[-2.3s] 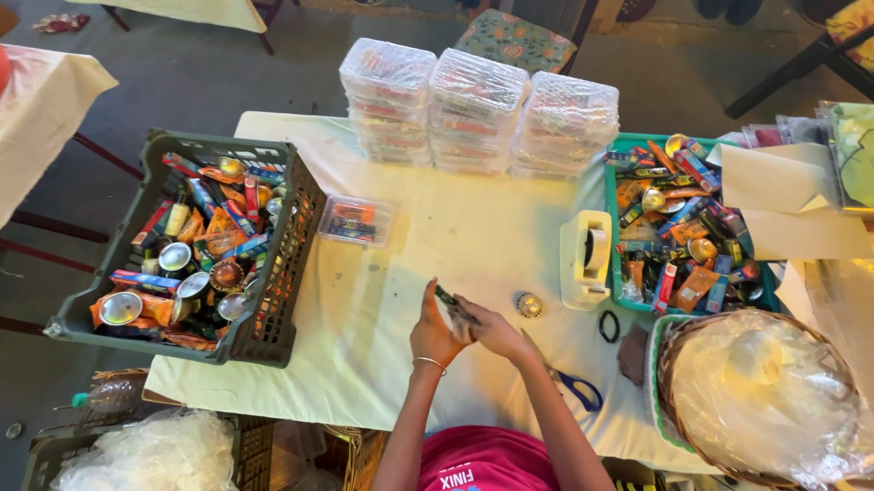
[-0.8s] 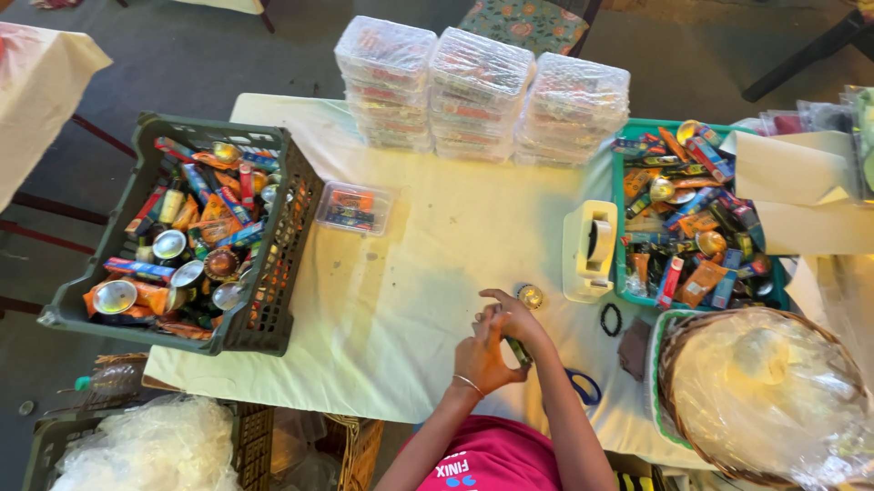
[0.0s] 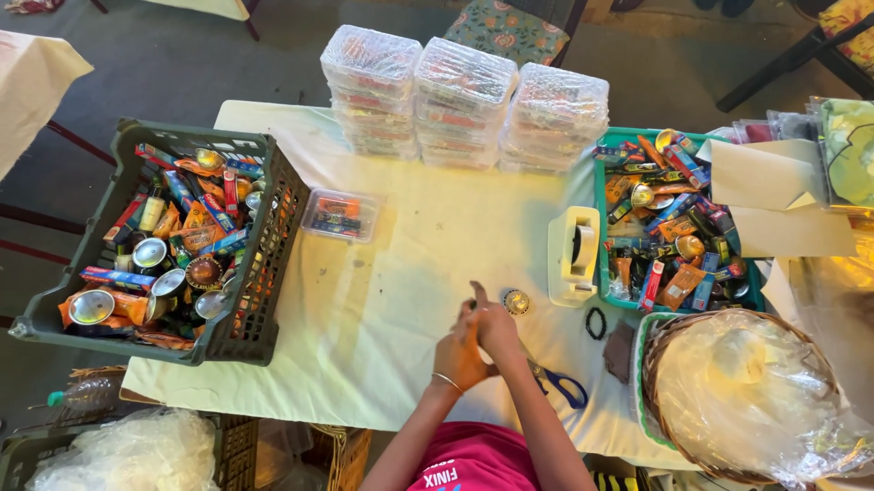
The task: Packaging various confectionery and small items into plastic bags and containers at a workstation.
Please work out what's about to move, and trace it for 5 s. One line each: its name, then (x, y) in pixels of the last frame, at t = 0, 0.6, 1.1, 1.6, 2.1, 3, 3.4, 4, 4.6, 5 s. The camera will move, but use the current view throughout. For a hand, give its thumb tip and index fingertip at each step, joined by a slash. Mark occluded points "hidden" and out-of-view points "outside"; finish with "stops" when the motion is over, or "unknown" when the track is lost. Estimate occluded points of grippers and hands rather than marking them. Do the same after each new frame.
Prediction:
miniature dark green bottle: (504, 348) (500, 346) (498, 344) (497, 339) (496, 335) (503, 335) (507, 335) (474, 293) (455, 290) hidden
thin brown cloth piece: hidden (485, 319) (482, 323) (477, 317) (473, 310) (483, 315) (488, 318) (476, 317) (459, 314) (450, 300)
left hand: (503, 363)/(480, 310) (510, 366)/(479, 316) (504, 361)/(471, 297) (508, 364)/(480, 302) (508, 358)/(456, 293) (513, 364)/(497, 297) (520, 359)/(471, 300) (500, 332)/(452, 280) (484, 313)/(436, 283) (466, 320)/(456, 304)
right hand: (470, 324)/(475, 281) (481, 310)/(464, 294) (482, 308)/(491, 280) (474, 317)/(487, 277) (482, 297)/(475, 279) (482, 313)/(501, 270) (491, 299)/(471, 285) (490, 294)/(476, 289) (464, 292)/(458, 280) (468, 288)/(455, 297)

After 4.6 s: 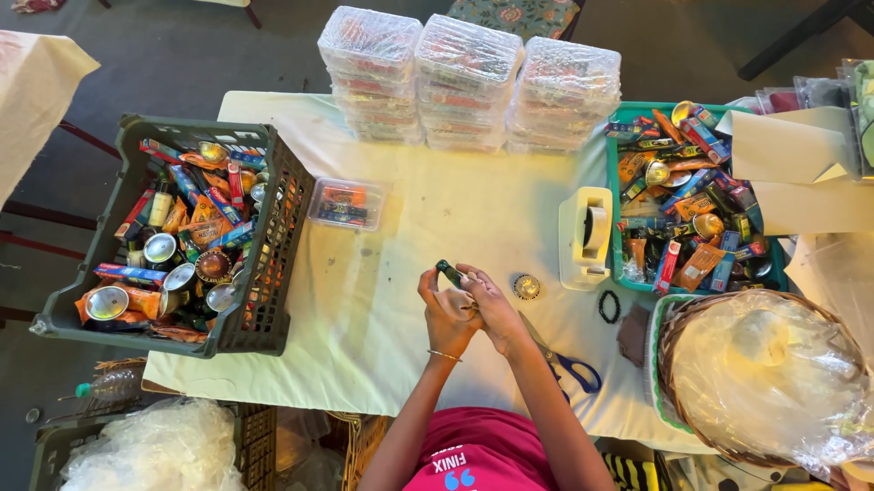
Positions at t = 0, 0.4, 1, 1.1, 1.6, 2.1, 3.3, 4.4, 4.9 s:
miniature dark green bottle: (456, 278) hidden hidden hidden (471, 314) hidden hidden (411, 269) (411, 269)
thin brown cloth piece: (460, 303) (452, 288) (461, 294) (462, 295) (471, 281) (466, 269) (468, 289) (497, 304) (473, 294)
left hand: (486, 301)/(436, 272) (469, 308)/(459, 292) (467, 306)/(452, 291) (468, 311)/(452, 292) (456, 302)/(461, 316) (461, 295)/(484, 289) (464, 293)/(479, 291) (455, 304)/(456, 295) (462, 318)/(460, 298)
right hand: (465, 280)/(459, 268) (469, 276)/(457, 285) (476, 285)/(468, 282) (474, 285)/(467, 285) (488, 278)/(482, 270) (462, 287)/(460, 257) (467, 321)/(464, 314) (517, 300)/(512, 288) (490, 314)/(489, 301)

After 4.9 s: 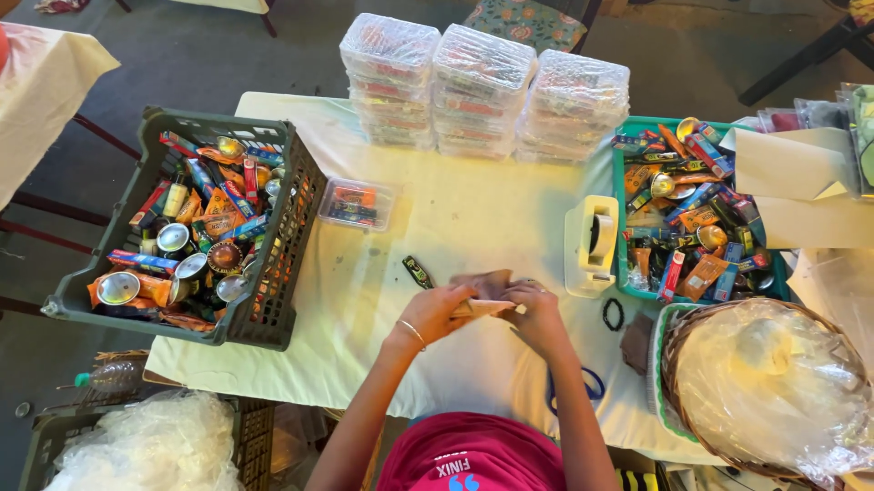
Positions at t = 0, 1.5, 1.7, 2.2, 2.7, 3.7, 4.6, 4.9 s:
thin brown cloth piece: (482, 293) (495, 284) (493, 273) (494, 277) (488, 304) stops
left hand: (471, 317)/(470, 297) (462, 275)/(465, 274) (462, 276)/(461, 277) (461, 271)/(463, 276) (454, 344)/(462, 338) (459, 295)/(455, 294) (468, 338)/(464, 305) (457, 333)/(458, 322)
right hand: (499, 314)/(498, 301) (528, 282)/(522, 281) (529, 286)/(524, 286) (530, 279)/(524, 281) (524, 347)/(517, 339) (517, 298)/(525, 295) (485, 336)/(492, 301) (483, 337)/(490, 312)

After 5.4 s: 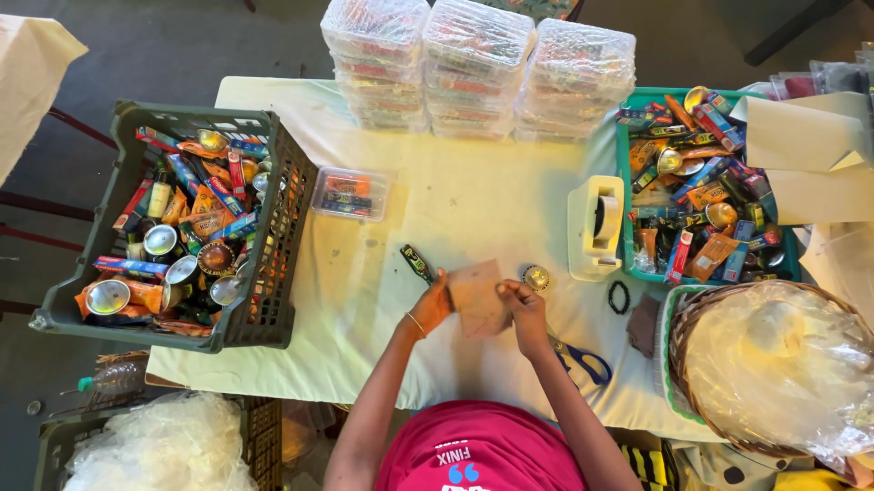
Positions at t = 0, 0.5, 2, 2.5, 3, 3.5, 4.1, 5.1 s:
thin brown cloth piece: (479, 297) (489, 283) (506, 291) (502, 285) (491, 280) (463, 276) stops
left hand: (456, 282)/(465, 280) (471, 287)/(473, 273) (477, 277)/(485, 293) (494, 314)/(494, 270) (482, 297)/(471, 268) (458, 305)/(444, 279) (453, 309)/(460, 304) (461, 302)/(455, 310)
right hand: (499, 291)/(497, 290) (514, 291)/(513, 282) (534, 288)/(534, 266) (531, 283)/(528, 261) (516, 272)/(518, 250) (489, 302)/(482, 269) (490, 313)/(488, 312) (481, 286)/(484, 272)

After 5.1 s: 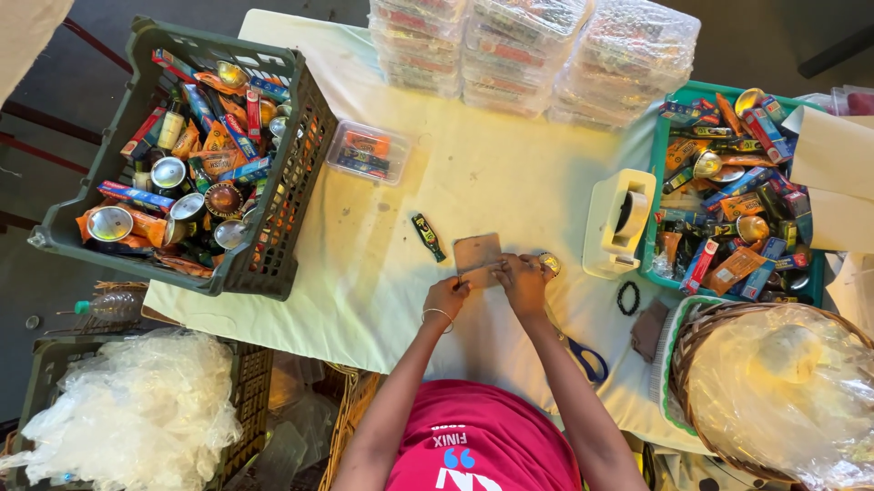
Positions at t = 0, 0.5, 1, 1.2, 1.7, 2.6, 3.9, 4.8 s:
left hand: (471, 285)/(464, 293) (470, 279)/(463, 279) (468, 280)/(456, 278) (468, 289)/(461, 268) (467, 293)/(467, 279) (464, 264)/(461, 253) (471, 280)/(465, 248) (487, 262)/(490, 256)
right hand: (494, 272)/(499, 259) (497, 273)/(504, 262) (496, 271)/(504, 259) (491, 276)/(494, 255) (497, 287)/(502, 262) (499, 251)/(495, 242) (480, 270)/(486, 237) (501, 265)/(499, 255)

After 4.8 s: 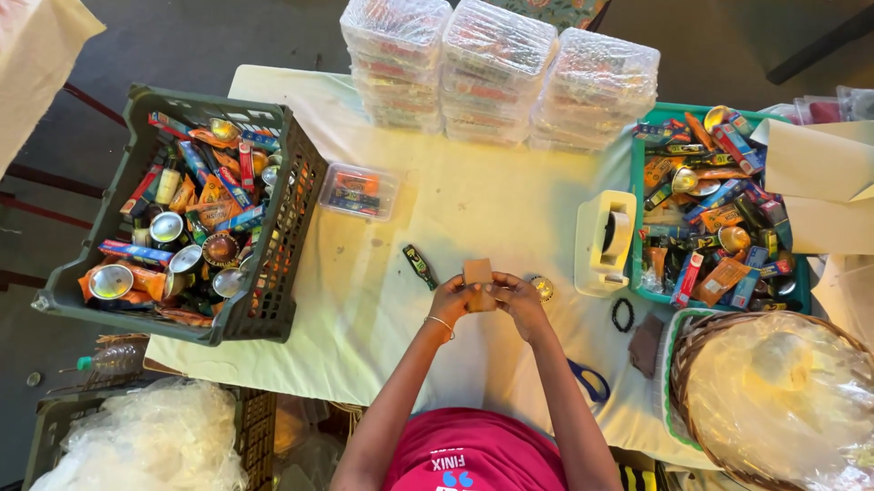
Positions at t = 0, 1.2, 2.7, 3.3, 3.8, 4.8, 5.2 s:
miniature dark green bottle: (419, 266) (419, 266) (468, 291) (470, 288) (472, 287) (472, 277) (472, 269)
thin brown cloth piece: (478, 285) (485, 297) (483, 283) (480, 277) (486, 275) (487, 268) (458, 289)
left hand: (476, 284)/(479, 279) (476, 295)/(470, 281) (447, 296)/(446, 282) (451, 288)/(449, 288) (449, 287)/(447, 287) (439, 268)/(443, 294) (437, 270)/(442, 293)
right hand: (489, 286)/(486, 277) (494, 302)/(492, 293) (481, 295)/(478, 277) (484, 288)/(482, 268) (486, 288)/(484, 275) (487, 282)/(482, 265) (460, 292)/(456, 274)

